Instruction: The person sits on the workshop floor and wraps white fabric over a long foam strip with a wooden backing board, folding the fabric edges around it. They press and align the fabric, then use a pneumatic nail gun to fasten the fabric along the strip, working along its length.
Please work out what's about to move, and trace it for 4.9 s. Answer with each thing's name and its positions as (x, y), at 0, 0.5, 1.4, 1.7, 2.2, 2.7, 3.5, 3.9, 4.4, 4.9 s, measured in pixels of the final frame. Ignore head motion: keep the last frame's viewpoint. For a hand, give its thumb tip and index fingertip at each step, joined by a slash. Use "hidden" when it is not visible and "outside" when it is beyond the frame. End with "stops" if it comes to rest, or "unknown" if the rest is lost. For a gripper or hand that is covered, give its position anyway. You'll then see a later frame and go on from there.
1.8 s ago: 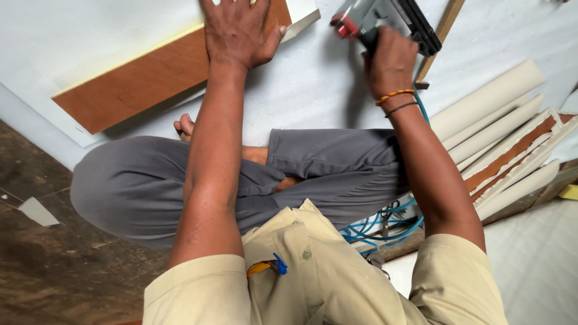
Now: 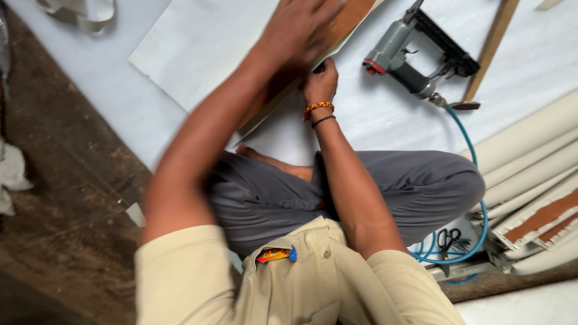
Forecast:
grey and red pneumatic nail gun: (417, 52) (417, 52) (417, 52) (417, 52) (417, 52) (417, 52) (399, 58) (294, 127) (271, 135) (271, 138)
brown wooden board with foam strip: (309, 56) (295, 59) (294, 55) (293, 56) (296, 52) (294, 52) (300, 48) (305, 45) stops
white fabric sheet: (212, 45) (205, 49) (201, 61) (205, 70) (203, 56) (201, 57) (204, 62) (204, 63) (209, 66) (211, 68)
left hand: (323, 42)/(339, 4) (244, 100)/(282, 69) (235, 86)/(279, 65) (238, 87)/(282, 66) (237, 91)/(284, 68) (232, 95)/(281, 68) (231, 82)/(285, 64) (241, 84)/(290, 61) (244, 87)/(293, 61) (240, 87)/(296, 58)
right hand: (304, 57)/(312, 60) (298, 54)/(311, 64) (245, 127)/(250, 138) (246, 132)/(251, 142) (237, 126)/(238, 125) (233, 134)/(235, 129) (402, 86)/(414, 72) (308, 141)/(305, 122) (288, 146)/(287, 132) (283, 148)/(283, 134)

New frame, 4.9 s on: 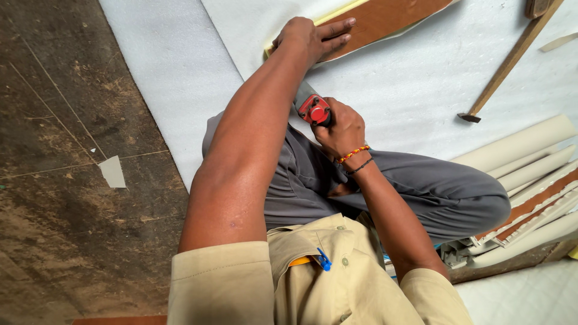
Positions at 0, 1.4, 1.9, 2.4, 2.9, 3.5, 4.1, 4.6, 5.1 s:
grey and red pneumatic nail gun: (313, 107) (404, 88) (445, 92) (433, 96) stops
brown wooden board with foam strip: (363, 23) (364, 20) (372, 16) (364, 15) (368, 12) (363, 17) (351, 16) (347, 14) (353, 12)
white fabric sheet: (253, 16) (257, 1) outside outside outside outside outside outside outside
left hand: (279, 48)/(345, 33) (285, 36)/(340, 31) (283, 41)/(335, 35) (346, 35)/(376, 6) (342, 42)/(348, 35) (347, 42)/(361, 27) (338, 32)/(373, 8) (339, 27)/(374, 7) (342, 40)/(384, 4)
right hand: (319, 121)/(321, 106) (409, 110)/(424, 95) (388, 64)/(403, 57) (353, 18)/(365, 6) (359, 30)/(374, 11) (375, 26)/(382, 12) (344, 49)/(335, 68) (344, 41)/(339, 57) (346, 28)/(340, 45)

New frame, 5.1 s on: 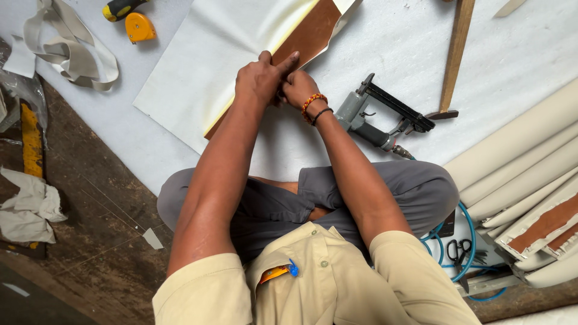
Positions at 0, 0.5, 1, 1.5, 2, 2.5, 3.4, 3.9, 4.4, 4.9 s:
grey and red pneumatic nail gun: (376, 116) (374, 107) (345, 108) (309, 98) (307, 97) (359, 85) (387, 92) stops
brown wooden board with foam strip: (275, 70) (273, 71) (274, 72) (275, 75) (273, 77) (273, 73) (273, 76) (261, 101) (262, 106) (267, 109)
white fabric sheet: (221, 52) (215, 59) (211, 76) (209, 81) (205, 86) (205, 81) (236, 38) (229, 52) (239, 51) (224, 57)
left hand: (278, 93)/(299, 53) (272, 87)/(298, 48) (276, 77)/(302, 45) (280, 78)/(305, 46) (278, 76)/(305, 45) (276, 84)/(302, 43) (273, 81)/(302, 49) (288, 91)/(275, 58) (259, 65)/(230, 61) (260, 79)/(234, 64)
right hand: (282, 80)/(283, 95) (353, 135)/(374, 124) (354, 125)/(365, 114) (324, 118)/(326, 108) (320, 118)/(323, 110) (368, 111)/(380, 90) (315, 27)/(321, 8) (308, 62)/(316, 47) (306, 75)/(316, 58) (282, 19)/outside

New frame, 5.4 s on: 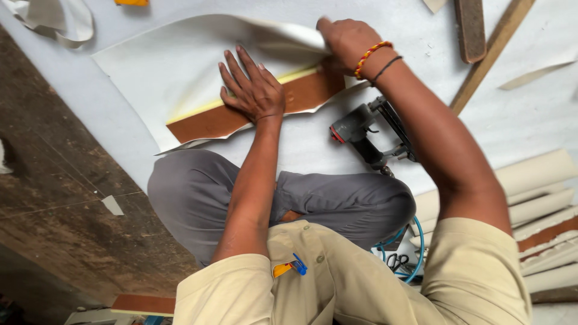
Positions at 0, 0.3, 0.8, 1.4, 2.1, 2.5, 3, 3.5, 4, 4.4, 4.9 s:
grey and red pneumatic nail gun: (372, 131) (372, 131) (372, 131) (372, 131) (372, 131) (372, 131) (382, 122) (403, 108) (362, 88) (416, 92) (414, 89)
brown wooden board with foam strip: (257, 107) (258, 105) (259, 104) (252, 104) (253, 106) (256, 101) (257, 100) (258, 97) (260, 97) (260, 97) (268, 87)
white fabric sheet: (217, 65) (218, 68) (216, 73) (222, 74) (229, 77) (228, 70) (227, 69) (222, 66) (221, 67) (221, 66) (236, 53)
left hand: (261, 66)/(240, 46) (273, 63)/(259, 61) (273, 64)/(260, 58) (266, 70)/(242, 64) (323, 119)/(315, 66) (300, 106)/(324, 70) (307, 105)/(331, 72) (312, 104)/(337, 70) (314, 104)/(338, 68) (317, 104)/(339, 69) (325, 93)/(347, 56)
right hand: (323, 62)/(329, 32) (324, 53)/(326, 36) (342, 48)/(339, 51) (326, 86)/(323, 80) (320, 87)/(319, 72) (325, 90)/(321, 78) (350, 157)/(368, 144) (395, 134)/(409, 114) (359, 113)/(370, 108) (403, 119)/(431, 102) (365, 126)/(372, 121)

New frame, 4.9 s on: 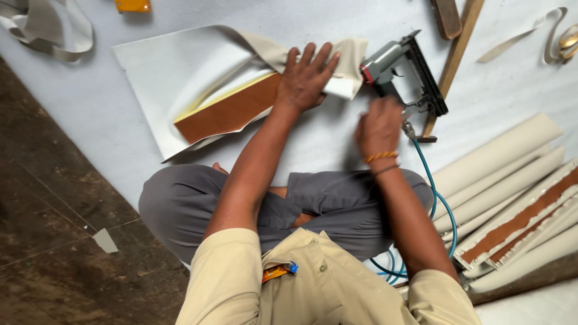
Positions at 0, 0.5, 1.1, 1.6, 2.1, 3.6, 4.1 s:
brown wooden board with foam strip: (264, 94) (283, 78) (290, 64) (299, 65) (293, 76) (281, 72) (270, 69)
white fabric sheet: (230, 63) (246, 49) (292, 30) (301, 37) (297, 42) (273, 51) (263, 47)
left hand: (318, 94)/(336, 54) (344, 71)/(360, 23) (212, 91)/(200, 64) (237, 111)/(223, 91) (238, 118)/(227, 95) (230, 116)/(227, 107) (233, 112)/(227, 105)
right hand: (363, 116)/(370, 109) (229, 109)/(233, 87) (240, 103)/(242, 83) (248, 96)/(250, 89) (239, 107)/(259, 86) (241, 93)/(252, 82) (230, 87)/(237, 77)

